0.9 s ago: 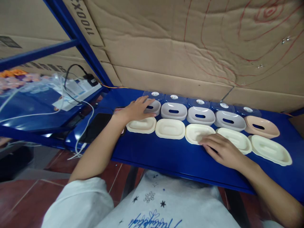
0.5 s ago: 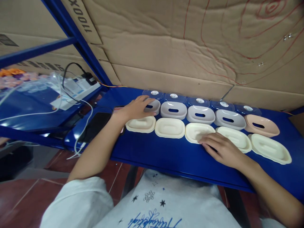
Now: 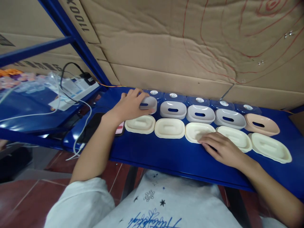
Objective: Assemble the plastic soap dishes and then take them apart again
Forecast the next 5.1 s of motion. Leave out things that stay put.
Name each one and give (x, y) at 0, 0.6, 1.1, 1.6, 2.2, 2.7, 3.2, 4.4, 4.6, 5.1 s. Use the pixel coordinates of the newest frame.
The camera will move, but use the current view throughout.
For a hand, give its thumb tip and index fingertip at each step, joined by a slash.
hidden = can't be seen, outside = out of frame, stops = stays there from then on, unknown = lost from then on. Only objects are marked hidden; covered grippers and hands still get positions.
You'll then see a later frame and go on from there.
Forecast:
gray slotted soap dish tray: (146, 105) (143, 123) (146, 123) (148, 122) (144, 117) (144, 117) (144, 117) (151, 118) (152, 117) (147, 101)
clear lid with sticker: (153, 94) (153, 94) (153, 94) (153, 94) (153, 94) (150, 95) (145, 114) (150, 114) (151, 114) (147, 98)
left hand: (153, 111)/(150, 98) (150, 132)/(149, 110) (147, 134)/(154, 114) (150, 134)/(156, 113) (153, 104)/(155, 88) (154, 104)/(155, 91) (145, 125)/(151, 106) (156, 125)/(158, 104) (156, 125)/(158, 106) (153, 105)/(150, 89)

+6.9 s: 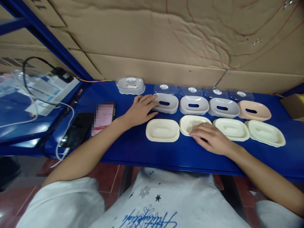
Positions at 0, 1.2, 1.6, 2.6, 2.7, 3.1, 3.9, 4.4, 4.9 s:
gray slotted soap dish tray: (165, 103) (165, 130) (165, 127) (154, 112) (153, 112) (151, 111) (153, 115) stops
clear lid with sticker: (165, 89) (165, 89) (165, 89) (164, 90) (164, 90) (161, 90) (153, 111) stops
left hand: (157, 112)/(160, 105) (159, 145)/(169, 128) (160, 140)/(168, 127) (151, 127)/(155, 99) (150, 126)/(153, 98) (146, 124)/(146, 94) (149, 126)/(155, 101) stops
right hand: (194, 136)/(189, 138) (194, 137)/(189, 136) (196, 135)/(191, 136) (166, 101)/(163, 89) (165, 101)/(164, 89) (163, 102)/(162, 88) (159, 123)/(148, 110) stops

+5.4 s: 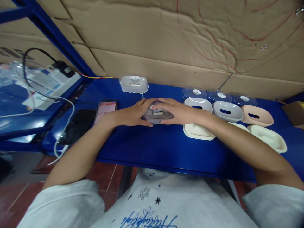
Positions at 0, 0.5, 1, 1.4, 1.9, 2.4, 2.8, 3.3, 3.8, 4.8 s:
gray slotted soap dish tray: (158, 114) (160, 112) (161, 112) (161, 114) (161, 114) (161, 114) (161, 114) (163, 93) (161, 89) (161, 89)
cream soap dish base: (199, 130) (199, 130) (199, 130) (199, 130) (199, 130) (199, 130) (199, 130) (199, 130) (199, 130) (176, 126)
clear lid with sticker: (157, 110) (159, 109) (160, 109) (160, 110) (160, 110) (161, 110) (161, 110) (162, 89) (161, 85) (161, 85)
left hand: (154, 126)/(160, 100) (158, 128)/(161, 98) (158, 127)/(162, 99) (160, 128)/(163, 100) (159, 128)/(163, 101) (159, 127)/(162, 98) (159, 126)/(162, 99) (157, 114)/(157, 94) (157, 114)/(158, 100) (167, 136)/(175, 115)
right hand: (161, 123)/(151, 109) (165, 124)/(154, 107) (166, 122)/(154, 106) (166, 123)/(155, 107) (165, 125)/(156, 108) (166, 125)/(158, 108) (166, 124)/(159, 107) (166, 98)/(161, 86) (180, 101)/(177, 93) (198, 121)/(193, 112)

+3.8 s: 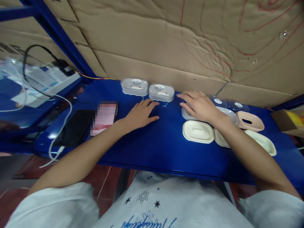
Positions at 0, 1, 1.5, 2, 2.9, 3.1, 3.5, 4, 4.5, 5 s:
gray slotted soap dish tray: (191, 112) (194, 111) (178, 129) (177, 130) (177, 129) (176, 128) stops
cream soap dish base: (198, 132) (176, 129) hidden hidden hidden hidden hidden hidden hidden hidden
clear lid with sticker: (193, 99) (193, 99) (193, 99) (193, 99) (193, 99) (193, 99) (193, 99) (193, 99) (194, 103) (192, 110)
left hand: (157, 117)/(158, 104) (166, 139)/(175, 119) (167, 142)/(176, 115) (167, 142)/(175, 119) (166, 138)/(175, 124) (165, 138)/(174, 124) (166, 137)/(176, 124) (164, 136)/(174, 126) (165, 136)/(174, 125) (165, 137)/(174, 116)
right hand: (180, 105)/(177, 98) (196, 125)/(192, 117) (182, 142)/(175, 136) (181, 143)/(174, 135) (180, 143)/(175, 134) (180, 141)/(175, 132) (183, 138)/(173, 132) (194, 115)/(198, 101) (193, 115)/(194, 105) (190, 119)/(194, 111)

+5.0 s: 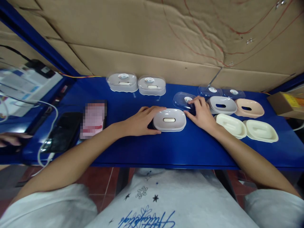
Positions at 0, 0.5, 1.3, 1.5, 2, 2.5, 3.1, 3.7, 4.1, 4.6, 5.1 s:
gray slotted soap dish tray: (170, 120) (169, 120) (170, 123) (170, 123) (169, 122) (169, 122) (169, 122) (183, 101) (180, 92) stops
cream soap dish base: (232, 126) (232, 126) (232, 126) (232, 126) (232, 126) (232, 126) (232, 126) (232, 126) (232, 126) (227, 127) (205, 126)
clear lid with sticker: (185, 101) (185, 104) (171, 119) (171, 120) (171, 119) (170, 119) (170, 119) (184, 97) (181, 87) stops
left hand: (160, 132)/(167, 110) (160, 132)/(166, 109) (163, 136)/(169, 109) (163, 137)/(169, 110) (162, 136)/(168, 110) (162, 136)/(168, 108) (163, 137)/(167, 108) (162, 135)/(168, 106) (162, 135)/(168, 112) (162, 134)/(167, 117) (162, 135)/(167, 118)
right hand: (184, 111)/(188, 102) (184, 112)/(190, 101) (173, 136)/(172, 116) (173, 136)/(171, 116) (173, 136)/(172, 117) (174, 134)/(171, 116) (173, 134)/(169, 114) (182, 118)/(180, 114) (180, 117)/(179, 111) (214, 109)/(221, 114) (208, 110)/(205, 111)

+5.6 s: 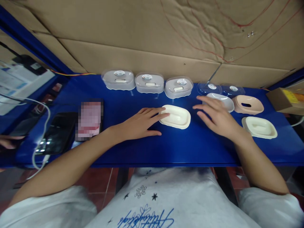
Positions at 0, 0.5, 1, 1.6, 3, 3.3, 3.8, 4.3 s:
gray slotted soap dish tray: (220, 103) (195, 108) (185, 107) (184, 105) (170, 122) stops
cream soap dish base: (175, 117) (172, 128) (171, 133) (171, 127) hidden hidden hidden hidden
left hand: (161, 133)/(169, 115) (160, 132)/(166, 125) (159, 140)/(169, 119) (159, 136)/(166, 114) (160, 135)/(166, 109) (161, 135)/(166, 110) (160, 134)/(167, 109) (158, 133)/(169, 118)
right hand: (199, 115)/(193, 109) (195, 121)/(190, 105) (197, 122)/(193, 103) (190, 118)/(190, 102) (180, 135)/(176, 117) stops

